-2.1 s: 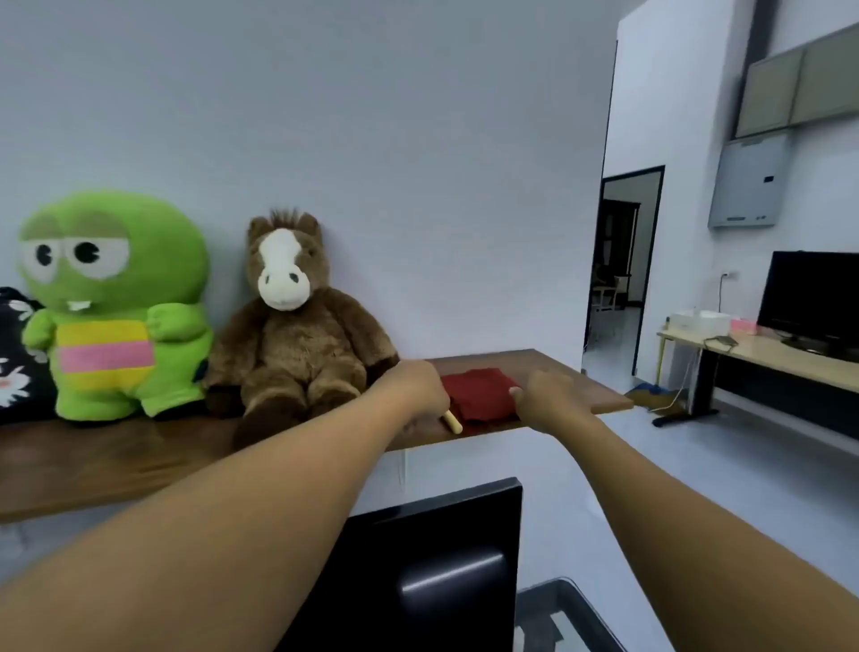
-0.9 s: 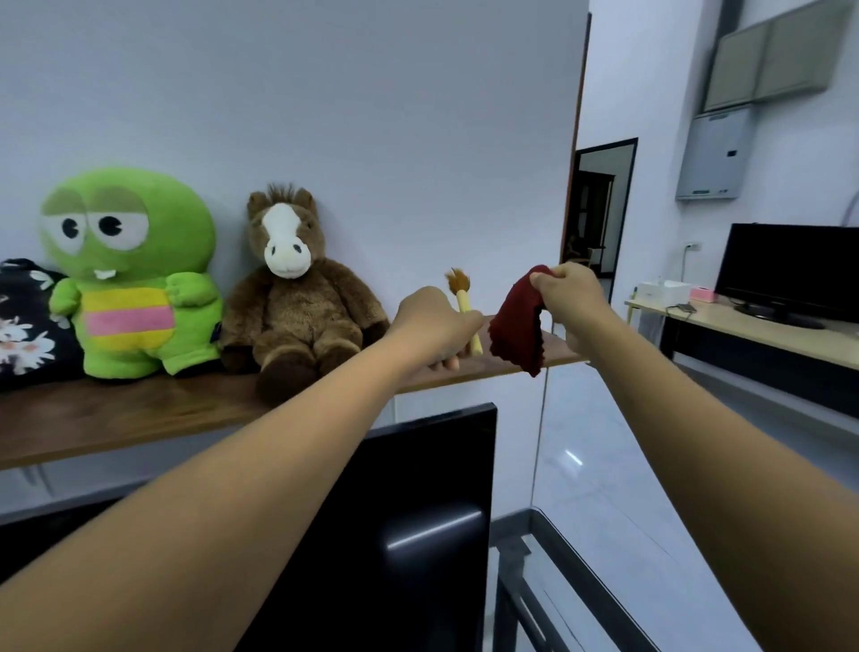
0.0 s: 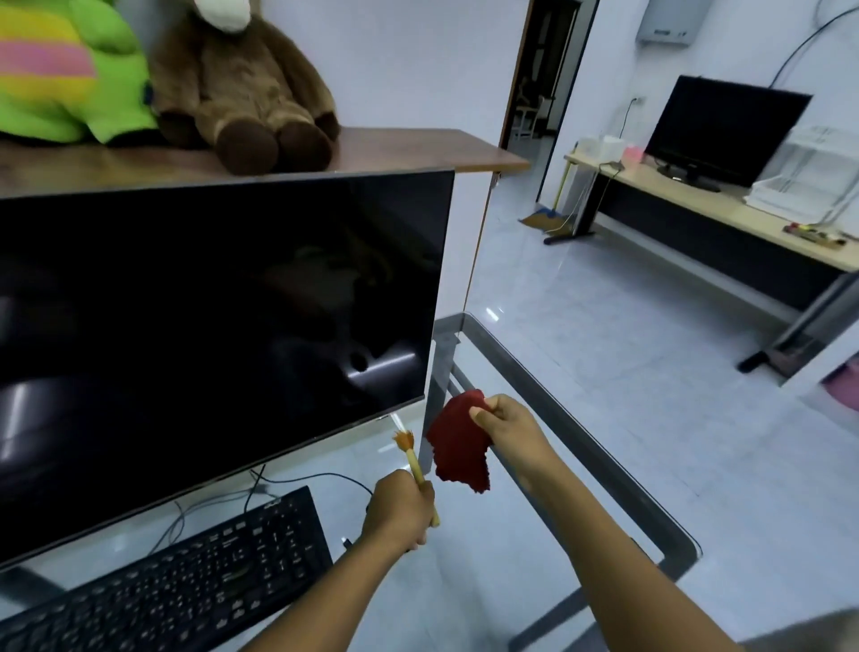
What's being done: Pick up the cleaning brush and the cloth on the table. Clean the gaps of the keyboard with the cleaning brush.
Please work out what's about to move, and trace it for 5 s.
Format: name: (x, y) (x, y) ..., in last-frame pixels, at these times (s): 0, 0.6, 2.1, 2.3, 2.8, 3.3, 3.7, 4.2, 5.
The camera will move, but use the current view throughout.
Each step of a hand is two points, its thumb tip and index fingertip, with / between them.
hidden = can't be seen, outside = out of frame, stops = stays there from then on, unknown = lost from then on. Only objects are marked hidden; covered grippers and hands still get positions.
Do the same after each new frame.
yellow-handled cleaning brush: (417, 475) (439, 512) (137, 556) (61, 594) (47, 631) (42, 631) outside outside outside
dark red cloth: (459, 441) (480, 497) (461, 499) stops
left hand: (422, 481)/(427, 516) (445, 528)/(446, 553) outside outside outside outside outside outside outside
right hand: (476, 410)/(477, 420) (515, 498)/(522, 493) (140, 531)/(143, 539) (66, 582)/(64, 585) (51, 639)/(33, 647) (53, 623)/(37, 634) (34, 637)/(26, 646) outside outside

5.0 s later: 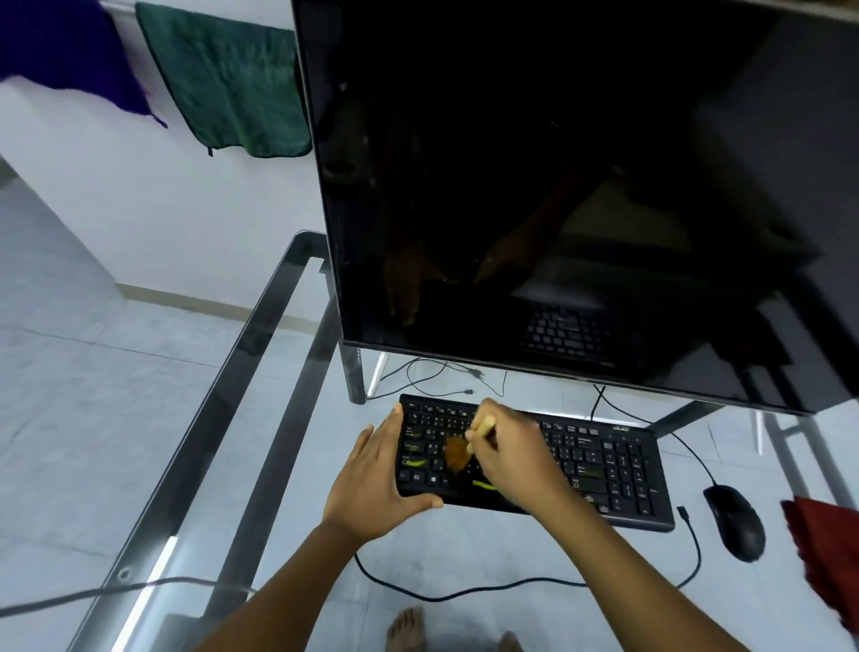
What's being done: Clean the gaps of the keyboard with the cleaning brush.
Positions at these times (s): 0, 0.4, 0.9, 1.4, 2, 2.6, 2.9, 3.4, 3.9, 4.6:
yellow-handled cleaning brush: (472, 436) (475, 451) (491, 428) (484, 397) (471, 419) (498, 407) (462, 394) (487, 419) (525, 436) (555, 434)
left hand: (446, 497)/(401, 404) (448, 502)/(401, 403) (449, 501)/(402, 403) (448, 498)/(401, 403) (447, 498)/(400, 403) (448, 499)/(402, 404) (448, 498)/(401, 403) (450, 495)/(403, 402) (520, 499)/(478, 400) (514, 498)/(477, 405)
right hand: (468, 427)/(476, 436) (471, 443)/(477, 452) (492, 426)/(487, 431) (483, 392)/(481, 399) (476, 416)/(470, 420) (498, 402)/(493, 407) (469, 385)/(466, 389) (497, 408)/(493, 413) (534, 428)/(530, 431) (565, 434)/(559, 437)

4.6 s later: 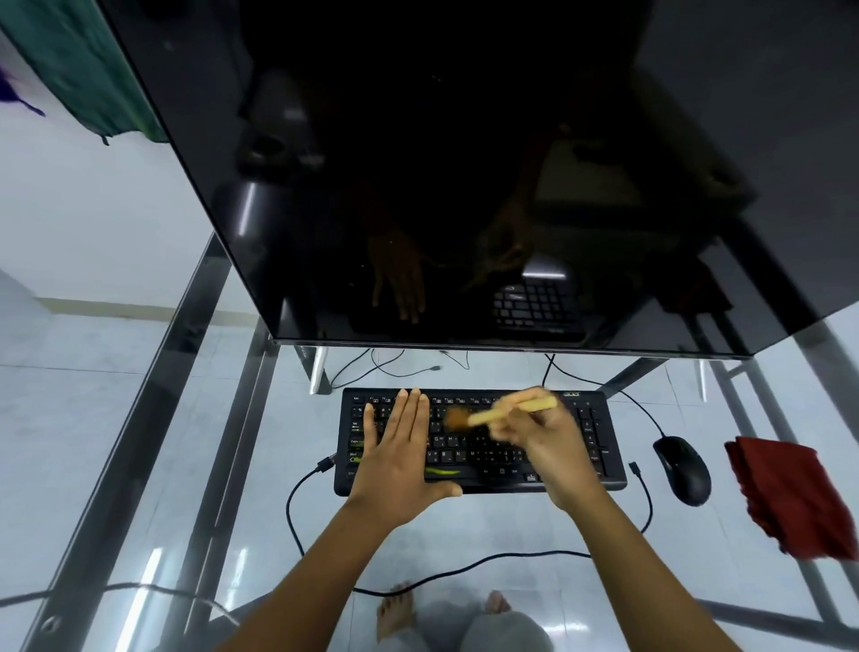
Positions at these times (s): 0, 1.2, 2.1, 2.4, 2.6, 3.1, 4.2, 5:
yellow-handled cleaning brush: (499, 411) (561, 415) (605, 402) (648, 406) (645, 420) (663, 456) (598, 407) (648, 451)
left hand: (465, 481)/(421, 391) (504, 487)/(469, 389) (537, 475)/(504, 387) (562, 477)/(533, 384) (557, 490)/(533, 388) (549, 491)/(530, 386) (546, 482)/(509, 383) (545, 482)/(510, 382)
right hand: (510, 410)/(504, 414) (564, 405)/(562, 410) (608, 401)/(604, 403) (651, 404)/(646, 407) (653, 424)/(646, 423) (660, 454)/(657, 452) (620, 397)/(613, 403) (661, 441)/(656, 446)

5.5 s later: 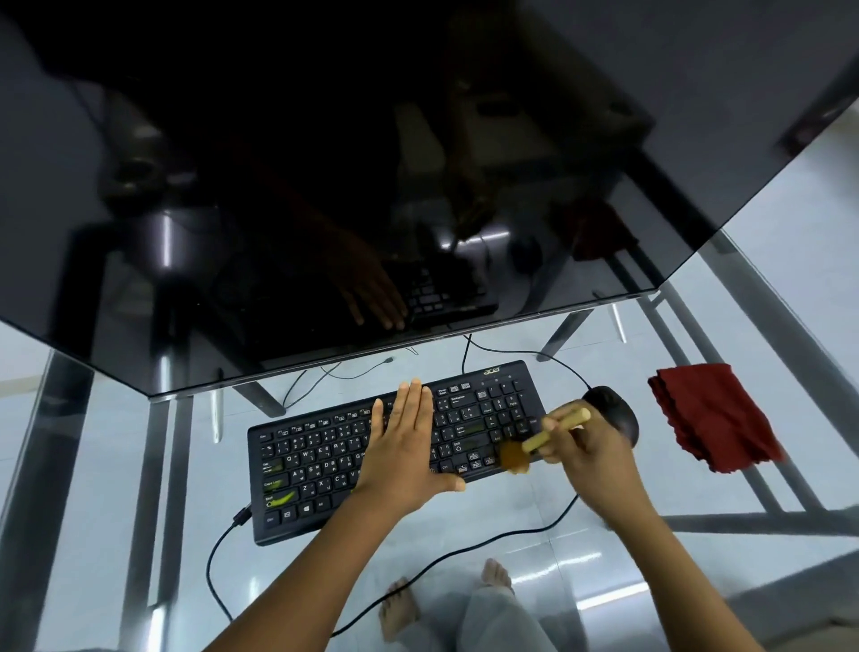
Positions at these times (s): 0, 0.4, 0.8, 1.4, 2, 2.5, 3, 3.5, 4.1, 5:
yellow-handled cleaning brush: (544, 437) (542, 420) (564, 386) (528, 356) (551, 435) (565, 400) (524, 378) (469, 391) (447, 433) (386, 402)
left hand: (469, 475)/(423, 380) (466, 479)/(422, 383) (466, 477)/(421, 384) (467, 476)/(422, 383) (467, 479)/(422, 384) (467, 478)/(422, 384) (466, 475)/(420, 382) (409, 486)/(355, 417) (377, 501)/(313, 433) (313, 521)/(242, 470)
right hand: (553, 417)/(551, 426) (543, 407)/(538, 414) (569, 364)/(568, 379) (533, 348)/(527, 354) (562, 411)/(559, 423) (573, 391)/(563, 394) (522, 382)/(512, 379) (474, 388)/(461, 387) (458, 422)/(450, 431) (390, 402)/(376, 407)

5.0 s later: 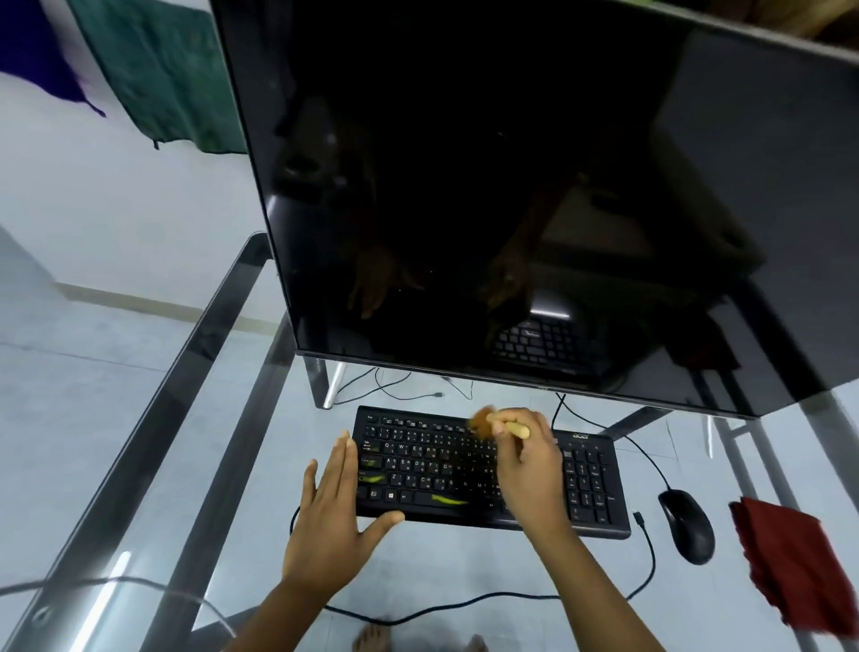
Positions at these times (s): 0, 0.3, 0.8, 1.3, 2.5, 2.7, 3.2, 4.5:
yellow-handled cleaning brush: (499, 426) (454, 469) (435, 483) (461, 452) (406, 414) (410, 423) (437, 453) (521, 461)
left hand: (403, 507)/(352, 438) (406, 518)/(354, 441) (406, 517)/(353, 437) (403, 516)/(347, 437) (404, 511)/(350, 435) (403, 513)/(346, 435) (405, 512)/(352, 433) (484, 513)/(443, 441)
right hand: (502, 428)/(491, 427) (447, 475)/(437, 476) (429, 494)/(415, 492) (469, 444)/(461, 446) (409, 406)/(403, 411) (415, 416)/(405, 419) (445, 446)/(437, 447) (533, 457)/(525, 455)

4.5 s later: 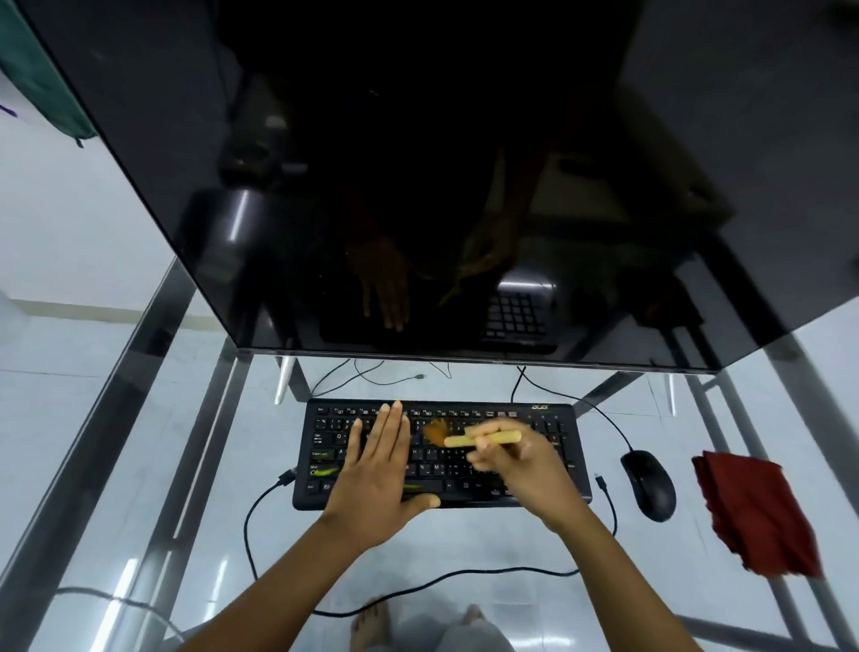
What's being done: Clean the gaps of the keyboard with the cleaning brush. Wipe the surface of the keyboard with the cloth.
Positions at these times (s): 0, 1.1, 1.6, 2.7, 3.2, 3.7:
yellow-handled cleaning brush: (471, 440) (516, 428) (566, 414) (703, 451) (705, 500) (711, 507)
left hand: (440, 494)/(399, 427) (500, 499)/(459, 406) (524, 501)/(471, 406) (622, 478)/(574, 403) (702, 484)/(686, 424) (667, 476)/(643, 415)
right hand: (481, 435)/(473, 433) (518, 416)/(512, 421) (570, 407)/(565, 410) (715, 478)/(725, 480) (703, 521)/(719, 512) (763, 474)/(748, 477)

